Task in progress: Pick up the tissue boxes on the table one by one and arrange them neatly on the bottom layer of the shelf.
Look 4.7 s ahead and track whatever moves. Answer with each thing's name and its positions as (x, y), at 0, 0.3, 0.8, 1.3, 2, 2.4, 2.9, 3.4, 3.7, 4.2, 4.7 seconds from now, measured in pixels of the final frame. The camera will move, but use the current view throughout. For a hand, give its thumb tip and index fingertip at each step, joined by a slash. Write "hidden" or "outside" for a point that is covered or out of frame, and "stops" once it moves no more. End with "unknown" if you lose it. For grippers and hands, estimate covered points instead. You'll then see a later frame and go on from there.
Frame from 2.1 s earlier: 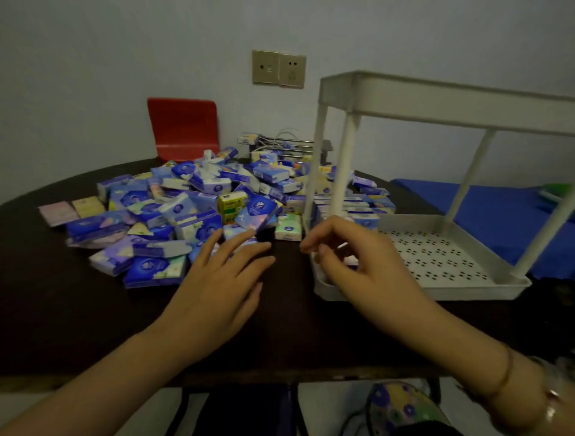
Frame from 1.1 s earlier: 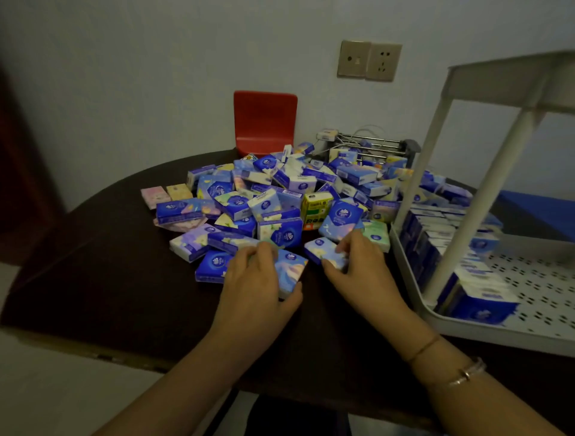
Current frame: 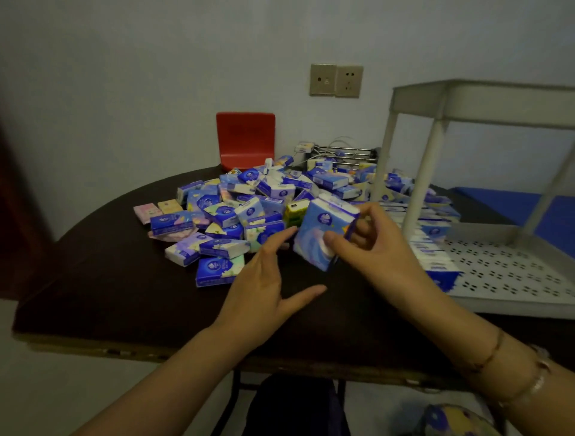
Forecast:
light blue tissue pack with pastel swirl: (319, 233) (443, 215) (456, 235) (439, 243) stops
blue tissue pack: (341, 211) (464, 188) (461, 216) (433, 228) stops
blue and green tissue pack: (264, 236) (264, 236) (264, 236) (264, 236) (264, 236) (264, 236) (273, 228) (282, 229) (293, 236) (326, 219) (502, 231)
blue and pink tissue pack: (317, 223) (317, 223) (317, 223) (317, 223) (317, 223) (317, 223) (309, 231) (318, 231) (309, 222) (346, 193) (533, 208)
left hand: (327, 291)/(298, 227) (411, 280)/(378, 219) (439, 287)/(408, 231) (432, 285)/(409, 240) (395, 266)/(379, 220) (305, 249)/(309, 220) (273, 246)/(272, 210) (276, 220)/(275, 206) (285, 228)/(287, 217) (315, 202)/(321, 185) (448, 264)/(416, 211)
right hand: (324, 233)/(340, 215) (442, 216)/(457, 197) (451, 236)/(454, 218) (431, 254)/(439, 262) (477, 254)/(465, 247) (337, 258)/(324, 241) (310, 240)/(326, 205) (321, 237)/(325, 212) (312, 235)/(311, 216) (335, 212)/(349, 176) (513, 232)/(532, 200)

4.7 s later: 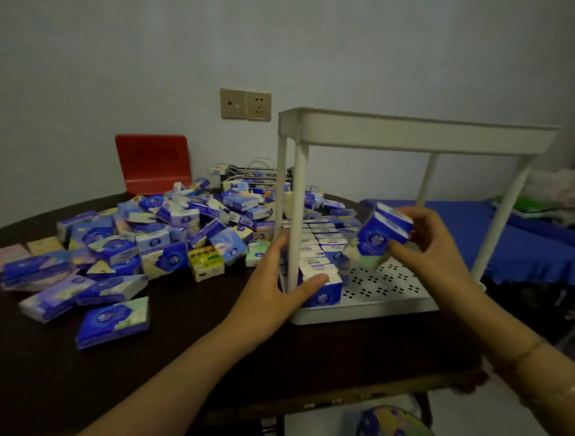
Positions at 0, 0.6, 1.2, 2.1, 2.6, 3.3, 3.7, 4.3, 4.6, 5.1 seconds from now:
blue and green tissue pack: (373, 241) (346, 273) stops
blue and pink tissue pack: (394, 218) (341, 253) (339, 254) (339, 254) (339, 254) (339, 254) hidden hidden hidden hidden
blue and green floral tissue pack: (113, 322) (113, 322) (113, 322) (135, 315) (149, 302) (180, 276) (182, 270) (261, 270) (308, 264) (360, 262)
light blue tissue pack with pastel swirl: (228, 245) (228, 245) (228, 245) (228, 245) (221, 240) (206, 248) (241, 255) (305, 284) (347, 274) (378, 278)
left hand: (325, 279)/(303, 229) (330, 296)/(308, 249) (326, 302)/(306, 252) (150, 328)/(147, 267) (155, 309)/(147, 258) (187, 296)/(168, 249) (182, 296)/(194, 239) (290, 304)/(289, 219) (340, 286)/(320, 211) (320, 298)/(279, 234)
right hand: (383, 240)/(394, 211) (342, 273)/(340, 248) (364, 271)/(366, 253) (220, 288)/(217, 294) (214, 247)/(225, 223) (208, 247)/(207, 217) (237, 224)/(222, 204) (282, 248)/(300, 201) (342, 262)/(326, 231) (378, 280)/(371, 250)

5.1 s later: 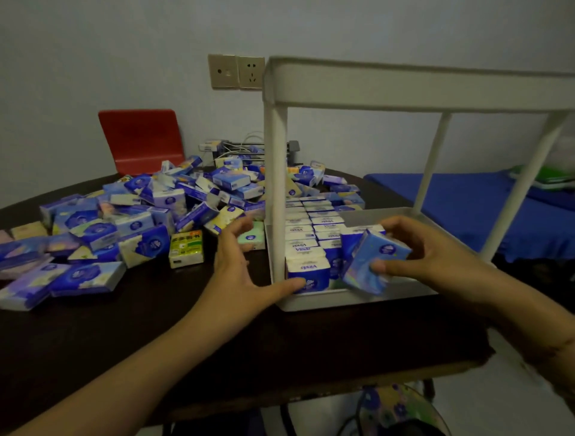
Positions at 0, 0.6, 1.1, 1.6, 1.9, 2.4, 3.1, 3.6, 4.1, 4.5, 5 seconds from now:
blue and green floral tissue pack: (355, 245) (334, 235) (331, 250) (338, 250) stops
light blue tissue pack with pastel swirl: (375, 262) (356, 251) (340, 271) (348, 271) stops
blue tissue pack with white flowers: (88, 278) (88, 278) (88, 278) (88, 278) (88, 278) (107, 278) (89, 280) (77, 275) (91, 257) (111, 249) (296, 199)
blue and yellow tissue pack: (145, 245) (145, 245) (145, 245) (145, 245) (145, 245) (129, 244) (142, 242) (113, 256) (95, 281) (109, 277) (298, 240)
left hand: (307, 287)/(262, 214) (313, 284)/(302, 238) (314, 287)/(303, 243) (309, 291)/(280, 223) (187, 272)/(164, 216) (94, 286)/(76, 237) (87, 292)/(65, 250) (59, 278)/(23, 226) (81, 287)/(67, 239) (92, 287)/(84, 251) (273, 279)/(259, 190)
right hand: (373, 265)/(367, 230) (357, 252)/(355, 203) (339, 280)/(322, 233) (325, 272)/(301, 232) (202, 274)/(182, 242) (119, 246)/(112, 223) (135, 246)/(135, 234) (93, 239)/(98, 219) (85, 267)/(89, 246) (93, 255)/(82, 220) (288, 246)/(281, 190)

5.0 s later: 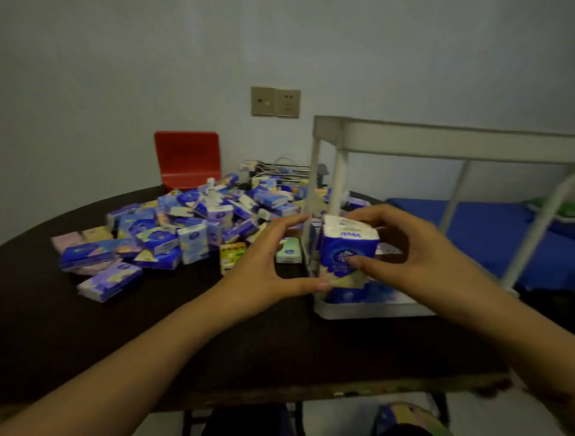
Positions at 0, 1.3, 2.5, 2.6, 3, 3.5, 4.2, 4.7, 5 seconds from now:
blue tissue pack with white flowers: (345, 223) (368, 221) hidden hidden hidden hidden hidden hidden hidden
blue and yellow tissue pack: (347, 256) (373, 233) hidden hidden hidden hidden (385, 232) hidden hidden
lilac floral tissue pack: (110, 280) (110, 280) (121, 276) (119, 278) (126, 271) (226, 230) (425, 225) (384, 246) (382, 245)
pale blue floral tissue pack: (193, 243) (193, 243) (193, 243) (190, 242) (190, 246) (250, 213) (432, 208) (383, 231) (378, 231)
left hand: (332, 286)/(315, 214) (362, 295)/(332, 233) (127, 282)/(107, 250) (123, 285)/(92, 257) (124, 284)/(103, 248) (237, 252)/(213, 208) (373, 287)/(325, 213) (368, 289)/(336, 237) (369, 294)/(340, 242)
right hand: (346, 261)/(341, 217) (368, 247)/(374, 250) (206, 249)/(196, 230) (201, 241)/(189, 216) (198, 240)/(189, 229) (257, 205)/(250, 204) (425, 234)/(433, 209) (379, 258)/(390, 224) (370, 258)/(371, 247)

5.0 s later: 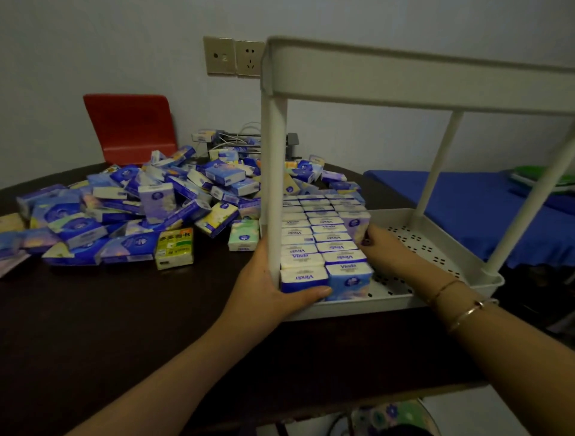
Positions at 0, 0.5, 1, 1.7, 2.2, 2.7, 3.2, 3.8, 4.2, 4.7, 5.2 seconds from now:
blue tissue pack with pink swirl: (11, 243) (11, 243) (11, 243) outside (4, 240) (142, 223) (342, 214) (380, 226) (360, 223) (366, 225) hidden
lilac floral tissue pack: (157, 202) (157, 202) (157, 202) (150, 201) (148, 195) (167, 216) (375, 232) (375, 248) (363, 242) stops
left hand: (330, 294)/(295, 228) (325, 286)/(292, 216) (182, 230)/(182, 206) (30, 256)/outside (41, 252)/outside (178, 289)/(128, 147) (383, 252)/(359, 175) (368, 288)/(341, 223) (368, 287)/(341, 222) (378, 288)/(352, 220) (215, 285)/(245, 262)
right hand: (342, 242)/(344, 228) (383, 223)/(375, 207) (194, 237)/(172, 218) (159, 207)/(155, 173) (156, 189)/(161, 172) (182, 191)/(178, 169) (394, 242)/(367, 199) (377, 253)/(379, 226) (359, 258)/(356, 250) (408, 241)/(395, 221) (258, 245)/(227, 232)

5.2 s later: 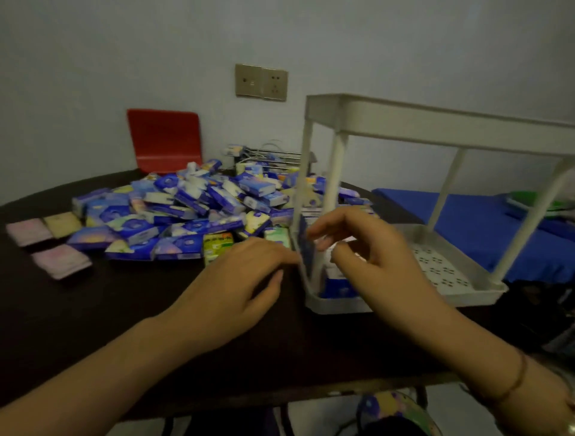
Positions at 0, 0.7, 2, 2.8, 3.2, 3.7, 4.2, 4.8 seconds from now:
dark blue tissue pack with pastel corner: (179, 247) (175, 258) (257, 210) (432, 248) (400, 264) (402, 266) (402, 266) hidden
purple tissue pack: (224, 225) (229, 223) (293, 190) (420, 235) (389, 250) (383, 248) (375, 246) hidden
left hand: (287, 274)/(305, 258) (176, 266)/(165, 256) (284, 238)/(253, 182) (361, 296)/(326, 222) (360, 297)/(339, 231) (354, 285)/(320, 221) (235, 272)/(221, 229) (164, 247)/(135, 217)
right hand: (333, 242)/(307, 232) (235, 223)/(247, 211) (300, 199)/(288, 179) (422, 252)/(429, 221) (387, 270)/(381, 224) (398, 249)/(377, 243) (234, 268)/(221, 248) (243, 258)/(259, 228)

